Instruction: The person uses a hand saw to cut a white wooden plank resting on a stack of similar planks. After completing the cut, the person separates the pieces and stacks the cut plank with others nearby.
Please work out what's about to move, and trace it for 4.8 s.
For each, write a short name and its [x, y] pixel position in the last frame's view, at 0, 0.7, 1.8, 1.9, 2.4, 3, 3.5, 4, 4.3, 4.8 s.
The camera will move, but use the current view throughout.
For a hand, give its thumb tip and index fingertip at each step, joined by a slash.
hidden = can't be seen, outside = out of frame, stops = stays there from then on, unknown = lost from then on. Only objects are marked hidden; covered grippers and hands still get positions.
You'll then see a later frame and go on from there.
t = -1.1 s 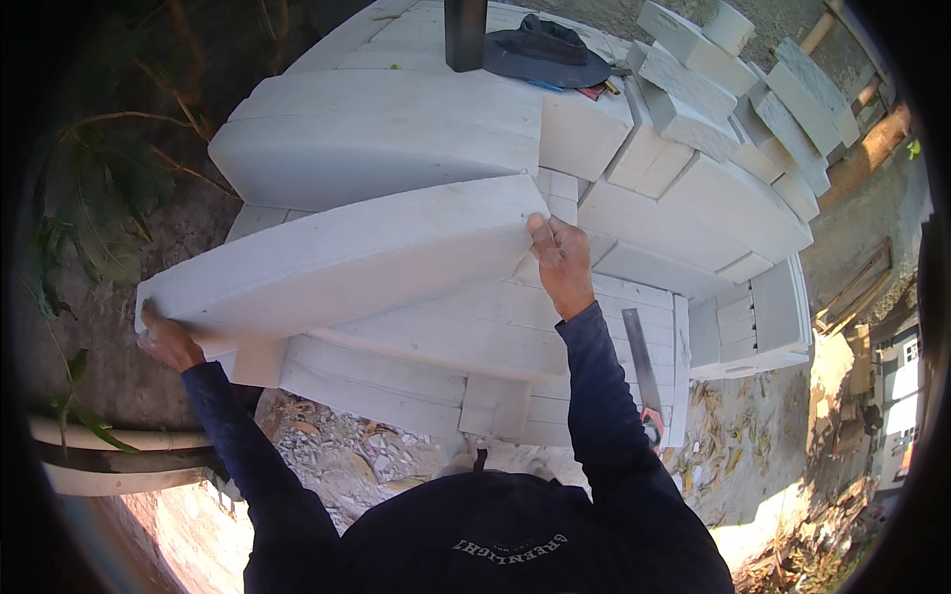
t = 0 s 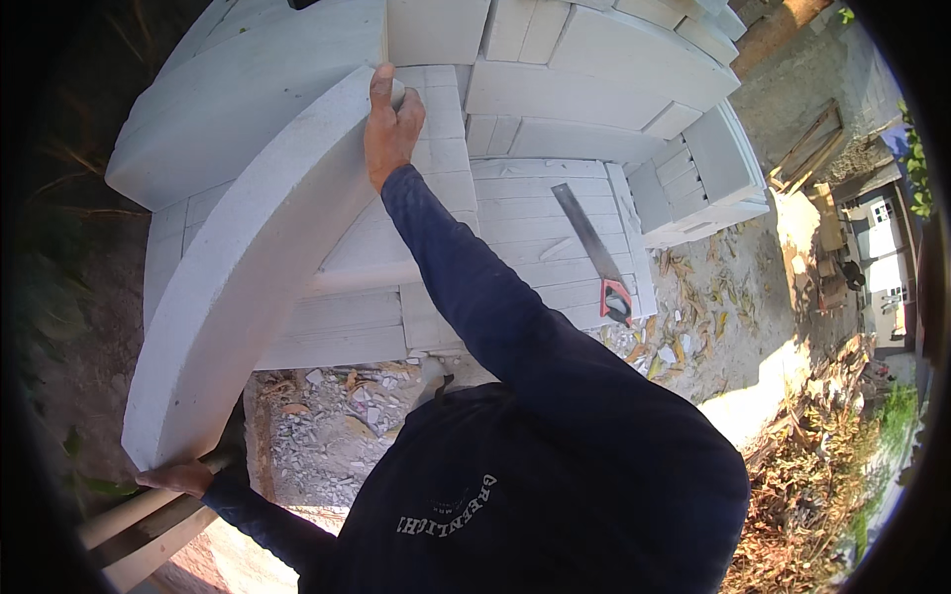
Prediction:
long white block: [238, 270] [477, 339] [519, 285] [524, 276] [563, 257] [551, 256] [551, 248] [505, 269] stops
left hand: [136, 477]/[135, 445] [292, 586]/[257, 529] [525, 403]/[471, 414] [538, 390]/[485, 402] [568, 352]/[529, 357] [549, 369]/[513, 360] [441, 340]/[427, 320] [306, 238]/[271, 239] [295, 228]/[272, 240] [300, 232]/[276, 238]
right hand: [393, 70]/[382, 105] [656, 202]/[612, 200] [549, 159]/[542, 176] [552, 146]/[540, 160] [579, 137]/[564, 143] [567, 182]/[583, 181] [543, 298]/[569, 282] [481, 100]/[480, 97] outside/[433, 1] outside

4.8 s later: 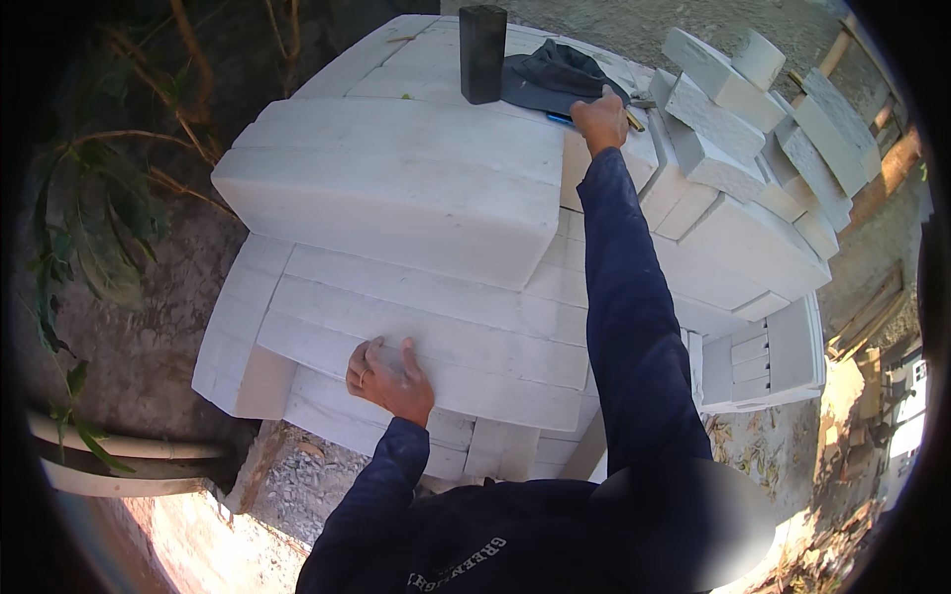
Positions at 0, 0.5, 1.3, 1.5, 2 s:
black smartphone with blue edge: [562, 119] [571, 122] [584, 127] [601, 146] [739, 436]
left hand: [407, 344]/[381, 340] [409, 343]/[384, 339] [409, 341]/[383, 338] [406, 340]/[379, 338] [386, 318]/[352, 318]
right hand: [582, 105]/[610, 86] [549, 109]/[595, 74] [573, 151]/[611, 137] [594, 182]/[628, 162] [696, 466]/[760, 456]

